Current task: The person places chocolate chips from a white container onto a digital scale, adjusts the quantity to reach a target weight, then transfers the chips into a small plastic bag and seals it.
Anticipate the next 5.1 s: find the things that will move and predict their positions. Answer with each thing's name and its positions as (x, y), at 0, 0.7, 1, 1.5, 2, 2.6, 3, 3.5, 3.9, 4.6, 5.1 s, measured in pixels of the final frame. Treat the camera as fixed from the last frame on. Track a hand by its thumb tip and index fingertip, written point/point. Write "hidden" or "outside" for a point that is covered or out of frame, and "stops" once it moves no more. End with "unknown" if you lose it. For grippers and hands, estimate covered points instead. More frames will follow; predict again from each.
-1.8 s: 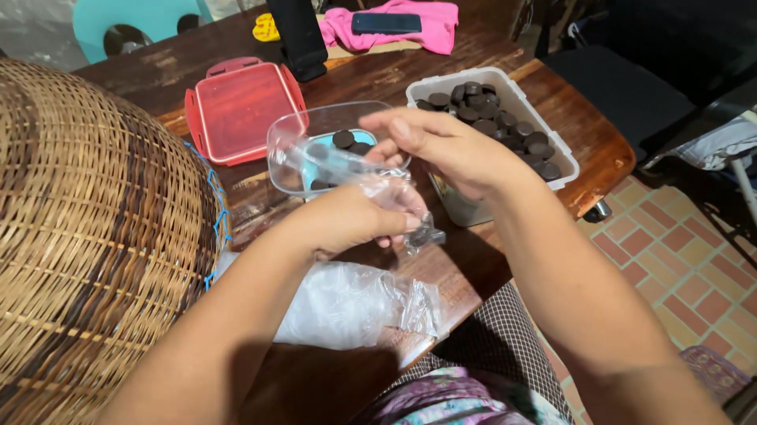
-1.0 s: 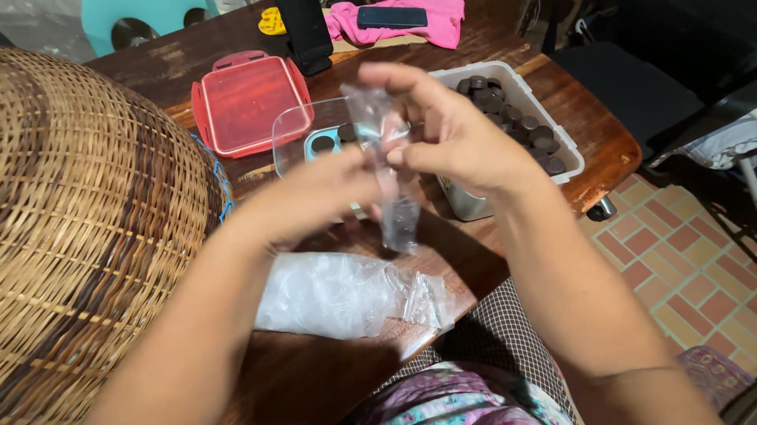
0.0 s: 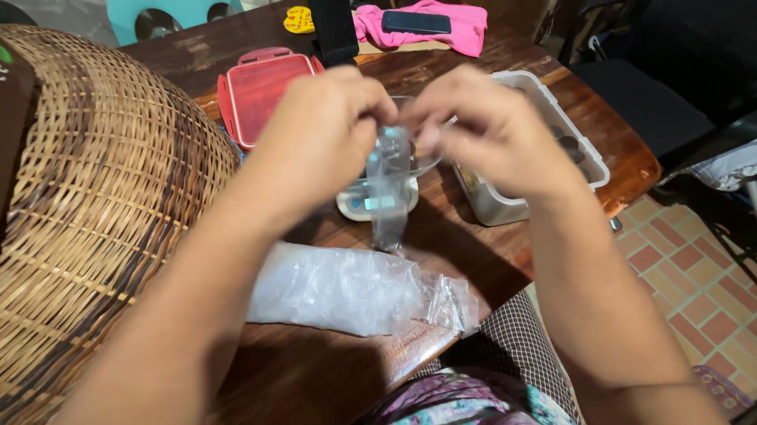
small clear plastic bag: (389, 187) (382, 190) (383, 183) (395, 168) (408, 142) (407, 170) (399, 168) (410, 161) (410, 167) (401, 167) (395, 166)
dark chocolate disc: hidden hidden (419, 49) (409, 110) (401, 211) hidden hidden hidden hidden hidden hidden
dark chocolate disc: hidden hidden hidden hidden hidden hidden (422, 31) (417, 130) hidden hidden hidden
left hand: (367, 124)/(386, 121) (362, 126)/(391, 123) (371, 111)/(393, 98) (382, 96)/(406, 77) (385, 71)/(413, 48) (394, 97)/(426, 81) (387, 100)/(408, 86) (393, 90)/(416, 69) (394, 107)/(423, 85) (383, 107)/(410, 89) (383, 95)/(399, 82)
right hand: (424, 142)/(413, 118) (382, 140)/(386, 130) (428, 62)/(447, 23) (431, 83)/(410, 78) (429, 178)/(401, 133) (362, 128)/(360, 129) (433, 43)/(441, 22) (442, 79)/(418, 59) (428, 109)/(410, 90) (370, 151)/(365, 135) (420, 69)/(422, 50)

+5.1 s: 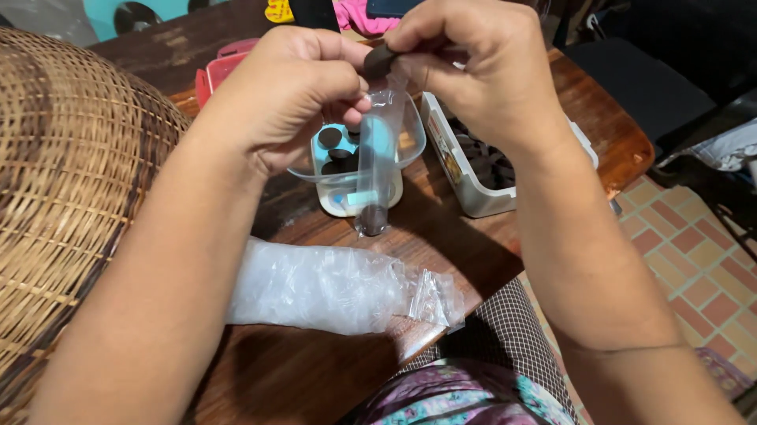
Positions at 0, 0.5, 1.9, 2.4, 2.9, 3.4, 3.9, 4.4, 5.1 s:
small clear plastic bag: (378, 159) (379, 159) (373, 165) (372, 166) (380, 155) (382, 167) (381, 176) (374, 156) (373, 169)
dark chocolate disc: hidden hidden hidden (385, 57) (386, 134) hidden hidden hidden hidden
left hand: (362, 86)/(379, 71) (358, 91)/(385, 74) (357, 110)/(389, 84) (359, 102)/(386, 82) (367, 94)/(398, 65) (363, 123)/(396, 96) (356, 129)/(388, 104) (350, 100)/(387, 72) (349, 101)/(375, 81)
right hand: (398, 56)/(398, 37) (405, 59)/(399, 47) (361, 121)/(356, 106) (406, 61)/(410, 38) (438, 77)/(408, 53) (393, 250)/(372, 202) (383, 251)/(372, 213) (365, 127)/(367, 129) (399, 62)/(403, 37)

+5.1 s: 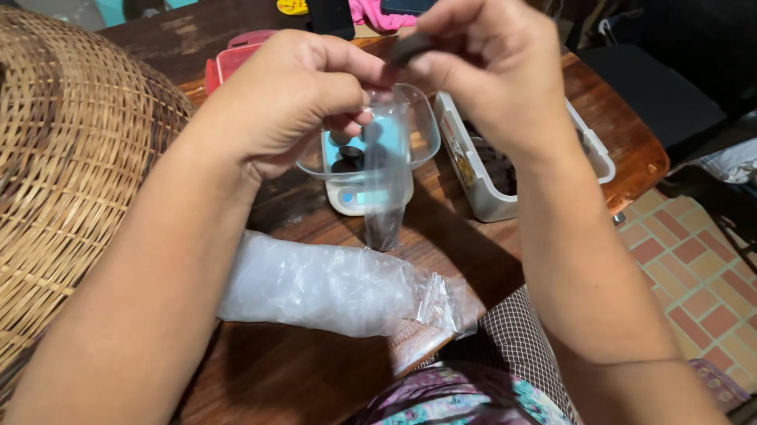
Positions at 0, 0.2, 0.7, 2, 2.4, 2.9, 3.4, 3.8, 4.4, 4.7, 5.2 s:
small clear plastic bag: (386, 170) (386, 167) (389, 165) (384, 157) (384, 155) (386, 157) (378, 156) (373, 155) (377, 165) (378, 161) (389, 159)
clear plastic weighing bowl: (369, 133) (369, 133) (369, 133) (369, 133) (369, 133) (369, 133) (369, 133) (366, 128) (371, 150) (372, 132) (368, 133)
dark chocolate disc: (408, 50) (397, 83) hidden hidden hidden hidden hidden hidden hidden hidden hidden
left hand: (364, 100)/(391, 80) (363, 100)/(390, 80) (370, 97)/(402, 76) (360, 105)/(393, 78) (362, 83)/(384, 61) (370, 94)/(398, 69) (357, 94)/(386, 68) (344, 101)/(379, 69) (351, 99)/(380, 67) (351, 104)/(385, 72) (367, 101)/(405, 68)
right hand: (417, 61)/(423, 36) (425, 90)/(418, 65) (423, 64)/(416, 32) (347, 139)/(337, 128) (419, 55)/(433, 37) (432, 71)/(408, 56) (338, 127)/(343, 133) (407, 175)/(378, 155) (403, 200)/(385, 171) (397, 175)/(387, 161) (404, 219)/(385, 162)

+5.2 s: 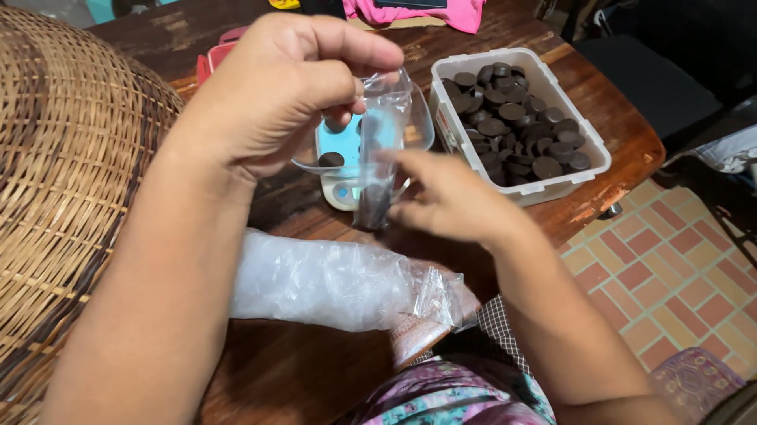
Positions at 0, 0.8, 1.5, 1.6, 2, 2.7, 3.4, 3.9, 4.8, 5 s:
small clear plastic bag: (380, 151) (367, 139) (367, 131) (366, 132) (368, 127) (412, 130) (392, 115) (409, 153) (412, 159) (412, 171)
left hand: (356, 92)/(395, 58) (383, 129)/(392, 140) (398, 159)/(403, 143) (405, 162)/(405, 146) (406, 186)/(414, 150) (397, 180)/(405, 117) (395, 154)/(395, 139) (390, 153)/(411, 134) (407, 161)/(408, 152) (426, 162)/(414, 137)
right hand: (397, 213)/(378, 156) (415, 194)/(418, 143) (410, 182)/(419, 153) (407, 186)/(418, 157) (400, 209)/(423, 172) (401, 199)/(417, 168) (391, 202)/(404, 160) (384, 207)/(401, 158) (426, 192)/(468, 107) (433, 142)/(440, 116)

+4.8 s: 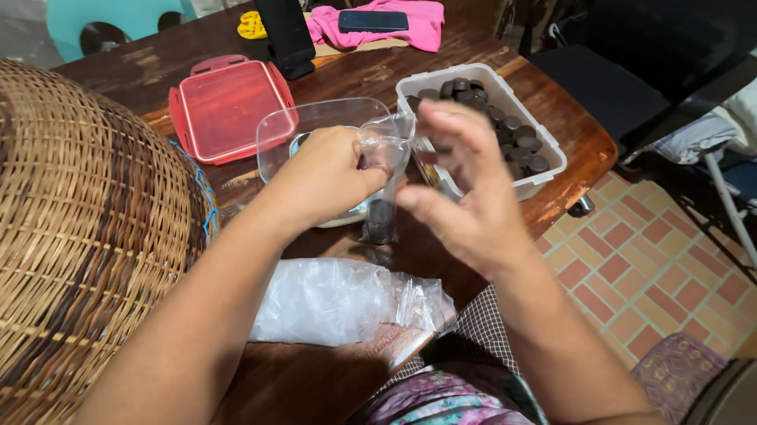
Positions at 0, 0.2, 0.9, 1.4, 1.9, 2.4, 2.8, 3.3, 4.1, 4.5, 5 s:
small clear plastic bag: (384, 175) (383, 186) (360, 190) (351, 182) (350, 177) (354, 181) (361, 173) (352, 179) stops
dark chocolate disc: hidden hidden hidden hidden (393, 65) (358, 109) hidden hidden hidden hidden hidden
left hand: (379, 177)/(381, 168) (396, 177)/(384, 154) (356, 119)/(378, 112) (337, 120)/(364, 117) (347, 108)/(359, 102) (348, 106)/(369, 93) (355, 112)/(370, 97) (338, 123)/(363, 102) (321, 105)/(344, 89) stops
right hand: (394, 205)/(425, 126) (399, 159)/(403, 134) (359, 145)/(353, 122) (318, 148)/(311, 140) (402, 72)/(394, 41) (381, 102)/(361, 95) (413, 82)/(395, 51) (332, 163)/(317, 145) (344, 131)/(342, 117) (329, 172)/(301, 158) (325, 172)/(328, 154)

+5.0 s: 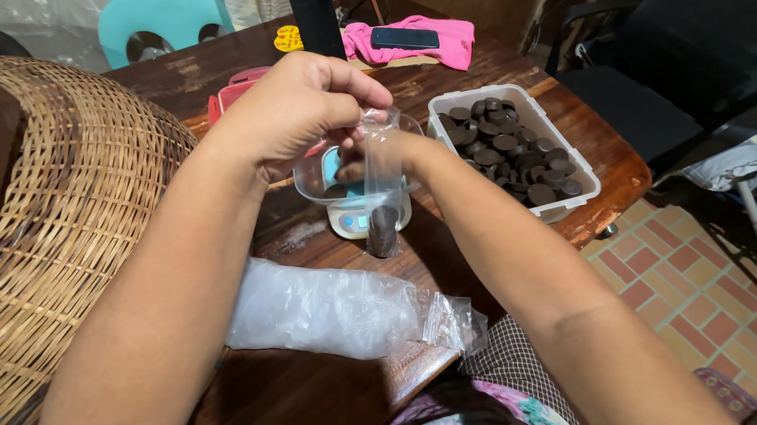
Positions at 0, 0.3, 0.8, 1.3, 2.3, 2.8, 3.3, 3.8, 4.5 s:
small clear plastic bag: (382, 183) (382, 183) (386, 183) (384, 183) (383, 182) (365, 181) (379, 168) (393, 182) (377, 195)
dark chocolate disc: hidden hidden hidden hidden (381, 201) (365, 202) hidden hidden hidden
left hand: (358, 118)/(384, 100) (360, 116)/(386, 102) (364, 116)/(390, 102) (361, 114)/(390, 101) (362, 116)/(384, 98) (343, 115)/(373, 90) (341, 120)/(372, 89) (369, 139)/(398, 113) (354, 138)/(388, 115)
right hand: (348, 179)/(352, 161) (341, 157)/(348, 153) (347, 203)/(338, 179) (375, 166)/(373, 148) (401, 74)/(394, 53) (396, 184)/(356, 163) (382, 190)/(372, 176) (399, 210)/(391, 199) (408, 198)/(384, 179)

